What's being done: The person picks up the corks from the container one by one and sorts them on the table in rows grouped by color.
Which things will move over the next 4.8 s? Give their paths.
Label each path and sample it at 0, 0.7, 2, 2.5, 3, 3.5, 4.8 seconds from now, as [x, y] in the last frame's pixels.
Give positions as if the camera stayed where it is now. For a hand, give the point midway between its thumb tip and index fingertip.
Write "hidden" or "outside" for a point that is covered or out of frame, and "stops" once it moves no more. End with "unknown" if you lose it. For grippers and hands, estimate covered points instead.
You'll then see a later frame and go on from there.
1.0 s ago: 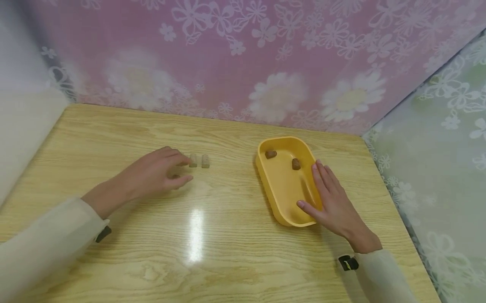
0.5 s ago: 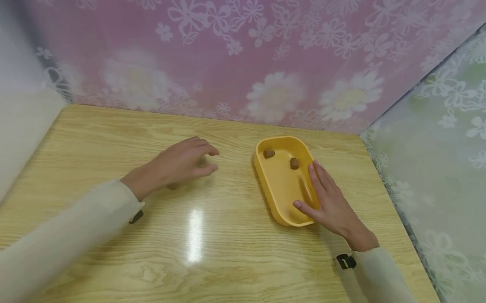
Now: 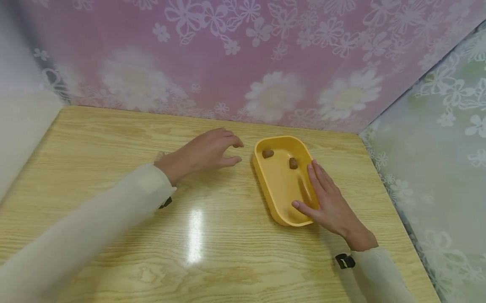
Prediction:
dark brown cork: [268, 153] [268, 153] hidden hidden hidden [267, 148] [224, 150]
left hand: [247, 154] [268, 148] [277, 154] [275, 154] [276, 152] [273, 147] [230, 154]

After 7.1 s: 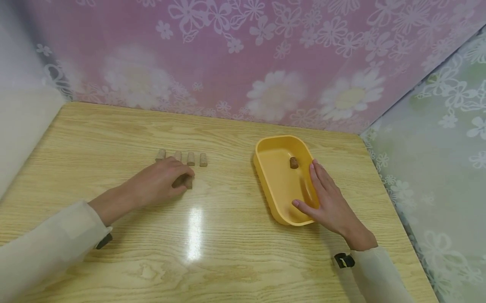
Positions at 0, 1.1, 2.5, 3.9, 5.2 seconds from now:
left hand: [195, 183] [203, 179] [269, 153] [297, 156] [299, 162]

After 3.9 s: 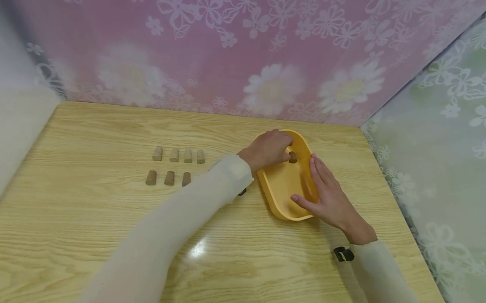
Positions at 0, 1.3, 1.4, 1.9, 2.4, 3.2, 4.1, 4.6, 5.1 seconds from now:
dark brown cork: [292, 157] [293, 158] [293, 158] [287, 155] [281, 151] [254, 141] [217, 158] [206, 172] [202, 178]
left hand: [296, 151] [298, 158] [298, 158] [293, 158] [286, 157] [258, 145] [222, 162] [211, 172] [208, 178]

